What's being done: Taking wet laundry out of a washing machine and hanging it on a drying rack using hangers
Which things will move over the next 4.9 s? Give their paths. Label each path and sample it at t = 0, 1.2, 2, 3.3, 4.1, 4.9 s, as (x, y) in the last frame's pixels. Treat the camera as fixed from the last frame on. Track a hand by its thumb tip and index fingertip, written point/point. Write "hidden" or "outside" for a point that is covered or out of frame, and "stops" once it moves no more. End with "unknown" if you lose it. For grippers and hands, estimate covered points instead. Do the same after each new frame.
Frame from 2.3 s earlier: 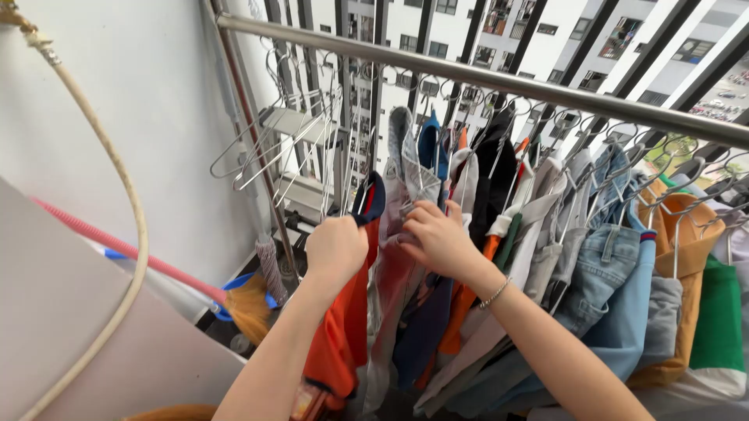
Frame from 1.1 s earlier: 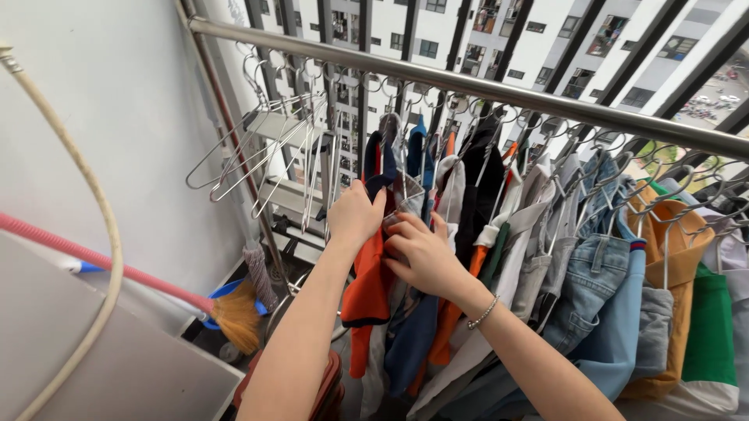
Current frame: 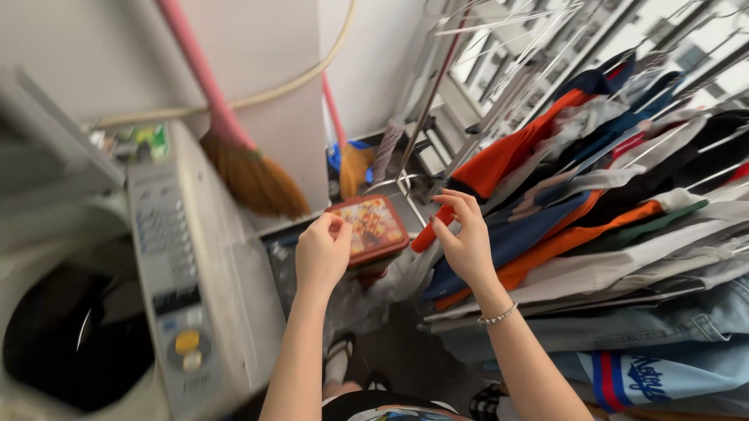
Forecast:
light grey collared shirt: hidden (173, 279) (173, 279) (155, 267) outside outside
left hand: (348, 228)/(345, 231) outside (67, 348)/(71, 351) (148, 297)/(153, 302) outside outside
right hand: (430, 217)/(432, 199) (112, 396)/(89, 390) (87, 312)/(111, 300) (153, 305)/(170, 272) outside/(41, 306) outside

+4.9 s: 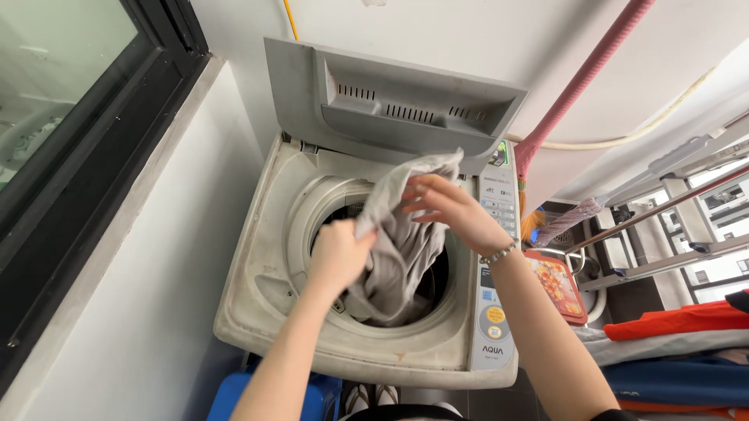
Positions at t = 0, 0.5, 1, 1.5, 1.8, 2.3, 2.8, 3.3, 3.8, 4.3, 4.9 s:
light grey collared shirt: (396, 248) (396, 261) (411, 259) (387, 244) (398, 224) (580, 249) outside outside outside outside (714, 383)
left hand: (378, 236)/(366, 241) (384, 206)/(360, 222) (380, 242)/(378, 230) (337, 200)/(336, 204) (355, 169)/(352, 176) (570, 163)/(555, 162) outside outside outside (697, 375)/(680, 370) (707, 281)/(710, 293)
right hand: (423, 191)/(407, 184) (438, 252)/(434, 243) (457, 227)/(431, 210) (459, 207)/(447, 201) (489, 179)/(474, 175) outside unknown

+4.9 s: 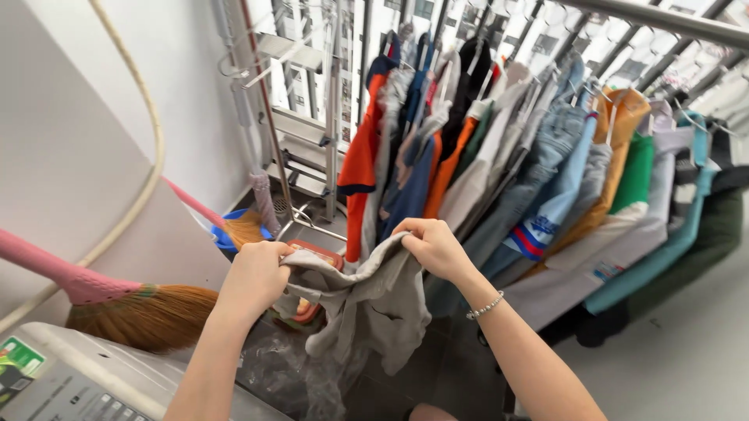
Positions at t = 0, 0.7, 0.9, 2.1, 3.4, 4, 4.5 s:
light grey collared shirt: (365, 306) (324, 225) (320, 206) (308, 247) (322, 327) (333, 315) (322, 324)
metal wire hanger: hidden (344, 34) (334, 39) (402, 137) (366, 270) (391, 257) (347, 251)
left hand: (279, 264)/(294, 262) (279, 183)/(281, 193) (283, 170)/(283, 180) (264, 206)/(267, 213) (305, 261)/(311, 273) (374, 278)/(357, 261) (316, 261)/(302, 267)
right hand: (409, 242)/(391, 242) (347, 51)/(361, 30) (334, 55)/(356, 48) (409, 134)/(400, 129) (394, 274)/(377, 268) (395, 259)/(383, 257) (442, 193)/(424, 206)

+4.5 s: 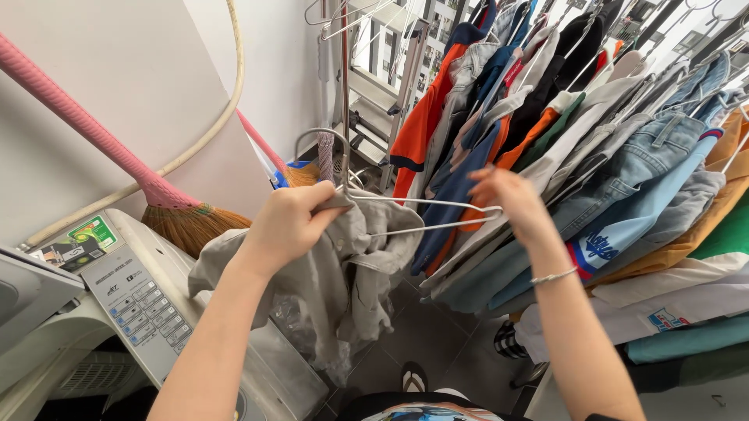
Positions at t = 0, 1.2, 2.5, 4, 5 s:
light grey collared shirt: (334, 269) (348, 259) (357, 285) (387, 251) (377, 289)
metal wire hanger: (374, 208) (331, 215) (329, 253) (362, 239) (379, 241)
left hand: (343, 210)/(328, 212) (306, 238)/(297, 239) (323, 257)/(307, 285) (370, 243)/(354, 261) (317, 258)/(306, 268)
right hand: (493, 177)/(471, 187) (450, 179)/(450, 194) (459, 186)/(449, 186) (375, 276)/(401, 282) (438, 243)/(443, 252)

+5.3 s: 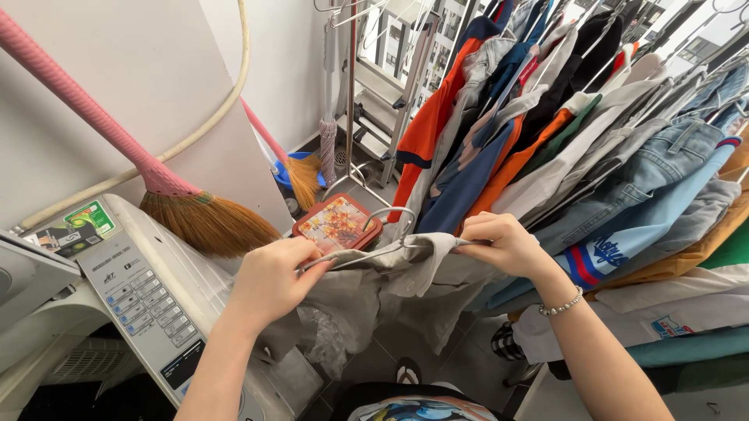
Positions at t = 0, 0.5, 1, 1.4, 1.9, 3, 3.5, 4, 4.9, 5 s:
light grey collared shirt: (386, 287) (393, 285) (370, 259) (363, 224) (341, 262) (382, 202) (389, 175) (404, 170) (416, 166) (416, 165)
metal wire hanger: (392, 243) (398, 251) (388, 192) (369, 179) (373, 159) (452, 24) outside outside outside outside
left hand: (329, 262)/(313, 267) (366, 249)/(349, 256) (334, 210)/(322, 201) (416, 217)/(381, 231) (359, 209)/(343, 224) (447, 66)/(433, 74) (468, 16)/(457, 28) (480, 1)/(475, 13) (489, 6)/(480, 17) (488, 5)/(480, 19)
right hand: (454, 247)/(461, 257) (454, 252)/(462, 261) (460, 234)/(463, 248) (390, 239)/(384, 237) (396, 245)/(398, 237) (468, 107)/(480, 96) stops

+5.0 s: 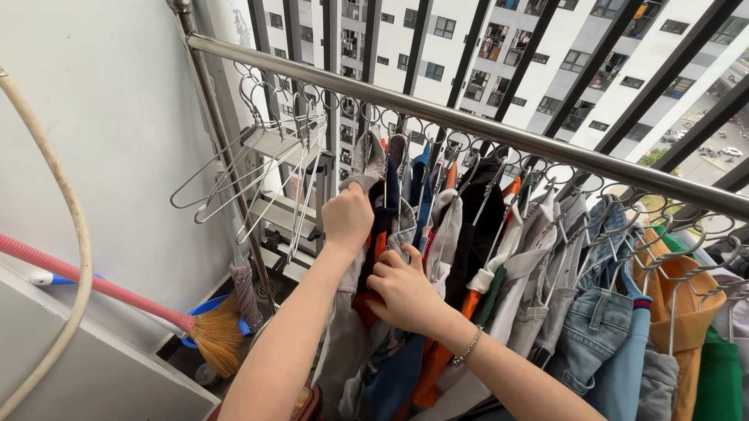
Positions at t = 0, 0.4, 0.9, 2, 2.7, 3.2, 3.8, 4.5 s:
light grey collared shirt: (344, 298) (345, 307) (348, 277) stops
metal wire hanger: (363, 146) (359, 156) (351, 172) hidden hidden hidden hidden hidden
left hand: (361, 191)/(357, 202) (360, 198)/(354, 207) (332, 323)/(323, 329) outside unknown
right hand: (369, 301)/(377, 291) (370, 302)/(377, 291) (371, 306)/(373, 295) outside outside outside outside outside

